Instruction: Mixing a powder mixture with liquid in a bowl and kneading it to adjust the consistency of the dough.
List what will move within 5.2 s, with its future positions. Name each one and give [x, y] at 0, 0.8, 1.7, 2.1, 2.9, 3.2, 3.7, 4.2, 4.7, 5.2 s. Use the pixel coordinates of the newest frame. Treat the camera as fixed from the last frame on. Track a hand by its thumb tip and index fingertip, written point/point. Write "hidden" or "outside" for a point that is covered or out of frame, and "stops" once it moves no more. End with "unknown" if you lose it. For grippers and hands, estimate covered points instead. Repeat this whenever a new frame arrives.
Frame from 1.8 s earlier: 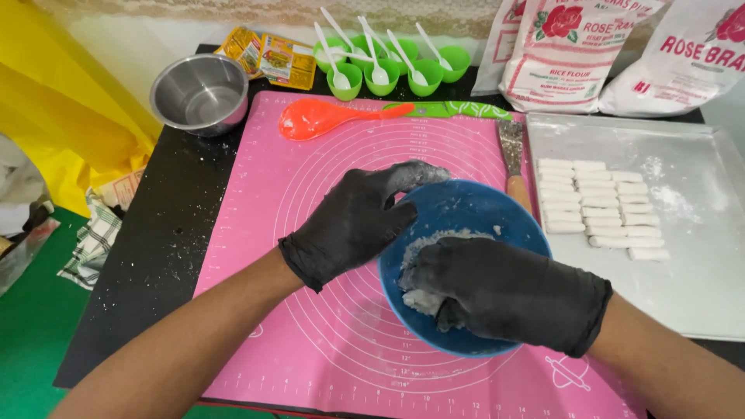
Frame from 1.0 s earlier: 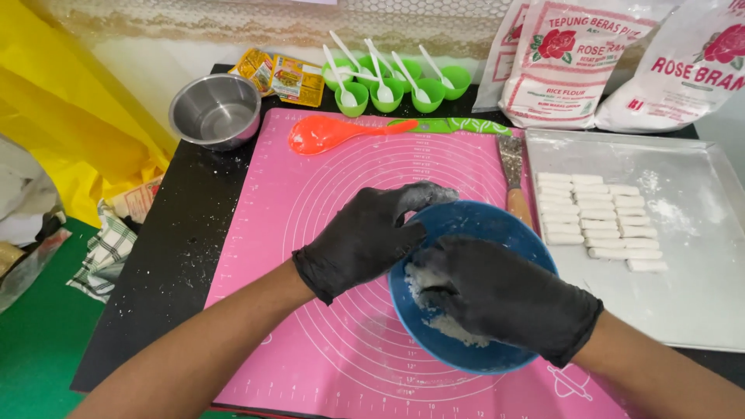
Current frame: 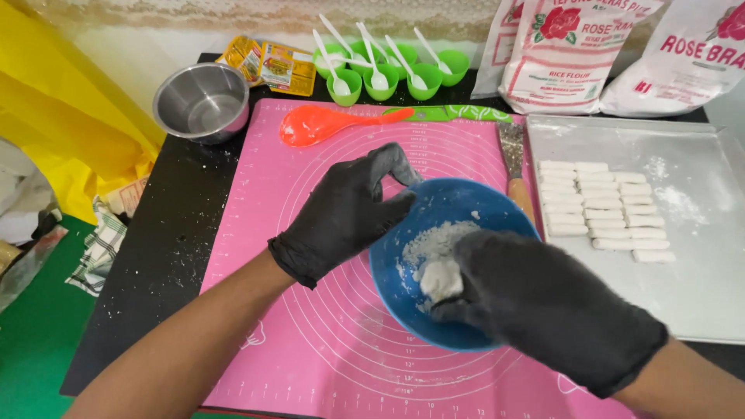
crumbly white dough: [441, 277] [433, 273] [436, 281] [434, 280] [432, 278] [432, 279] [434, 276] [432, 282] [426, 288] [419, 283]
left hand: [417, 195]/[408, 188] [419, 192]/[438, 188] stops
right hand: [437, 310]/[459, 258] [431, 311]/[445, 265] [454, 310]/[431, 244] [442, 314]/[439, 256] [451, 314]/[439, 262] [447, 307]/[439, 266] [479, 305]/[453, 264] [450, 292]/[440, 275] [441, 281]/[418, 270] [409, 302]/[400, 285]

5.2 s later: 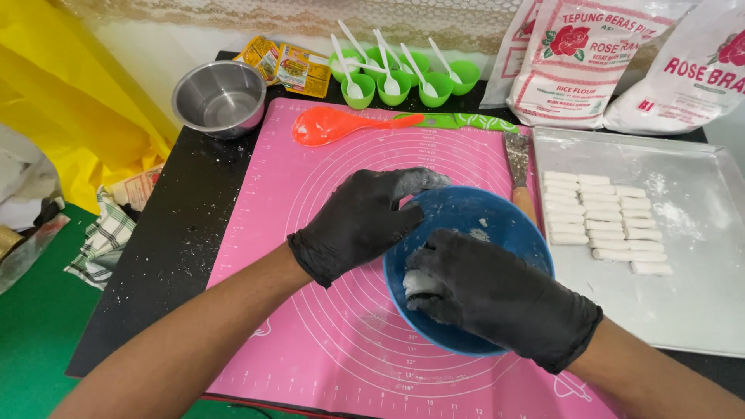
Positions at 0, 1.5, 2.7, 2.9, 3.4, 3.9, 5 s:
crumbly white dough: [425, 283] [455, 275] [453, 271] [452, 270] [455, 277] [456, 281] [439, 280]
left hand: [433, 200]/[449, 189] [432, 204]/[422, 200] [438, 203]/[435, 189] [438, 201]/[436, 184] [440, 204]/[431, 197] stops
right hand: [414, 300]/[406, 283] [476, 283]/[475, 284] [468, 283]/[469, 248] [462, 289]/[460, 253] [468, 268]/[447, 239] [458, 285]/[450, 271] [455, 292]/[430, 256]

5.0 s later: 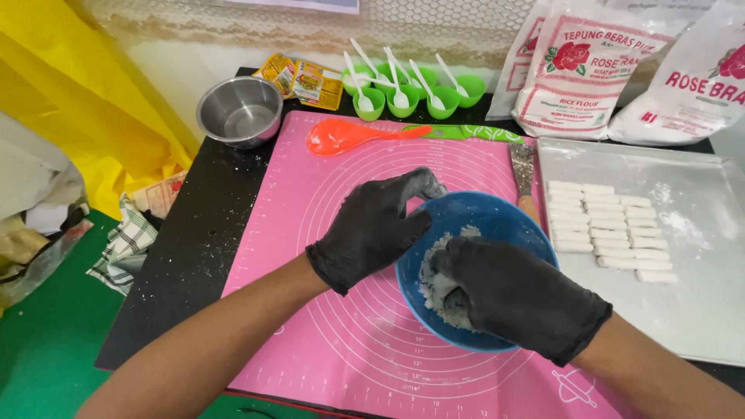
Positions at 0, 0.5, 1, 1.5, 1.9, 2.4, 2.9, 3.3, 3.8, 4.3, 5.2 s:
left hand: [446, 208]/[435, 208] [446, 210]/[439, 205] [435, 210]/[443, 187] [445, 210]/[438, 205] [445, 209]/[439, 205] [441, 209]/[439, 199] [447, 210]/[439, 204] [447, 210]/[438, 206] [436, 209]/[442, 186] [439, 208]/[443, 191] [441, 209]/[443, 184]
right hand: [460, 298]/[436, 263] [450, 281]/[432, 262] [441, 275]/[446, 258] [459, 285]/[442, 258] [447, 288]/[425, 280] [448, 278]/[422, 259] [487, 291]/[431, 256] [464, 283]/[446, 276] [424, 305]/[423, 264] [426, 299]/[428, 277] [423, 294]/[422, 273]

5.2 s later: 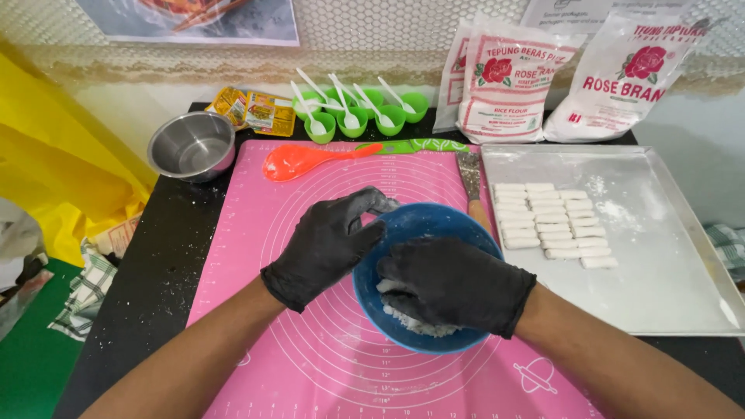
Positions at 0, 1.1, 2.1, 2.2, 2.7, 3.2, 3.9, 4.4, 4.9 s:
crumbly white dough: [407, 305] [403, 312] [424, 299] [422, 301] [421, 300] [414, 303] [420, 299] [430, 298] [428, 299]
small stainless steel bowl: [192, 147] [192, 147] [210, 126] [217, 131] [238, 125] [331, 162] [385, 189] [401, 187] [401, 193]
left hand: [391, 220]/[392, 196] [145, 130]/[141, 133] [171, 130]/[177, 129] [177, 127]/[177, 119] [206, 125]/[207, 118] [298, 140]/[298, 126] [349, 161]/[347, 137] [361, 155]/[362, 132] [362, 163]/[362, 144]
right hand: [382, 304]/[382, 283] [390, 298]/[394, 287] [398, 280]/[403, 270] [409, 273]/[404, 265] [412, 264]/[414, 268] [386, 291]/[390, 266] [414, 288]/[377, 241] [426, 276]/[405, 240] [423, 291]/[395, 244]

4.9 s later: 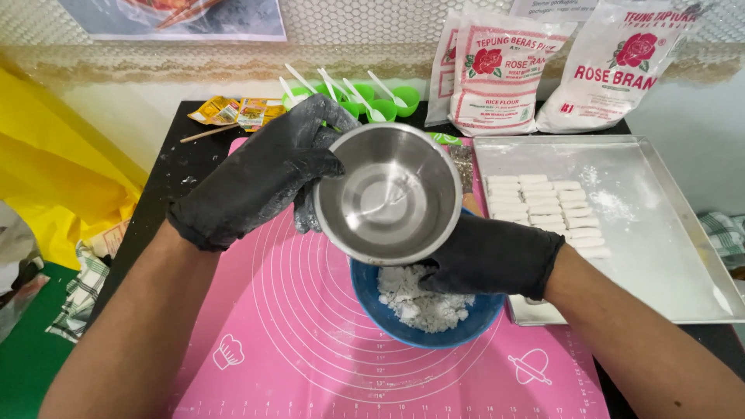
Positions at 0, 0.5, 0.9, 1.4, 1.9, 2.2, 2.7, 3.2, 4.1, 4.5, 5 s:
crumbly white dough: [421, 299] [418, 297] [404, 299] stops
small stainless steel bowl: [388, 193] [386, 202] [387, 205] [393, 204] [407, 222] [414, 227] [412, 235] [410, 236] [412, 227] [418, 223] [422, 215]
left hand: [351, 162]/[351, 143] [348, 167]/[350, 151] [346, 171]/[349, 146] [338, 171]/[351, 141] [350, 194]/[358, 163] [353, 198]/[361, 168] [353, 207]/[368, 177] [351, 207]/[373, 181] [353, 208]/[373, 177] [380, 205]/[380, 165] [374, 202]/[382, 164]
right hand: [418, 290]/[389, 242] [421, 264]/[395, 238] [437, 246]/[424, 239] [434, 234]/[444, 225] [442, 204]/[443, 193] [450, 202]/[448, 192] [440, 211]/[432, 199] [432, 232]/[413, 213] [446, 165]/[435, 174] [434, 173]/[440, 171] [436, 167]/[441, 162]

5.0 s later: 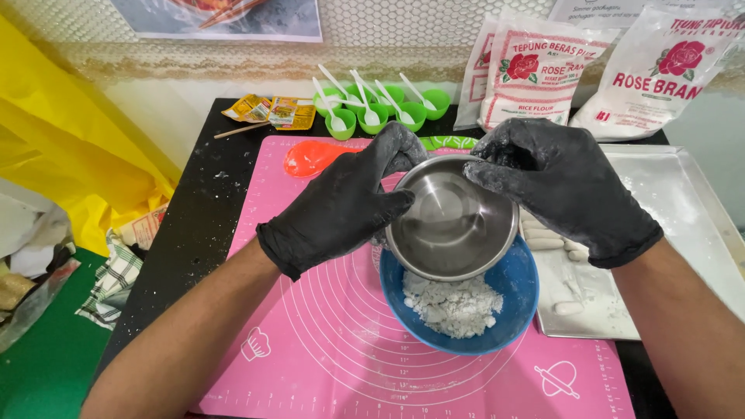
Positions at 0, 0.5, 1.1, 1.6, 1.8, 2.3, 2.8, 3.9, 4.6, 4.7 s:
left hand: [408, 202]/[417, 164] [415, 191]/[417, 161] [418, 189]/[415, 150] [422, 189]/[406, 131] [428, 189]/[416, 147] [420, 190]/[415, 160] [424, 190]/[416, 157] [424, 187]/[410, 138] [423, 188]/[402, 122] [424, 188]/[406, 130]
right hand: [472, 169]/[477, 164] [470, 163]/[477, 158] [469, 165]/[475, 157] [471, 169]/[474, 156] [469, 172]/[473, 155] [467, 170]/[472, 154] [464, 170]/[473, 153] [467, 169]/[474, 148] stops

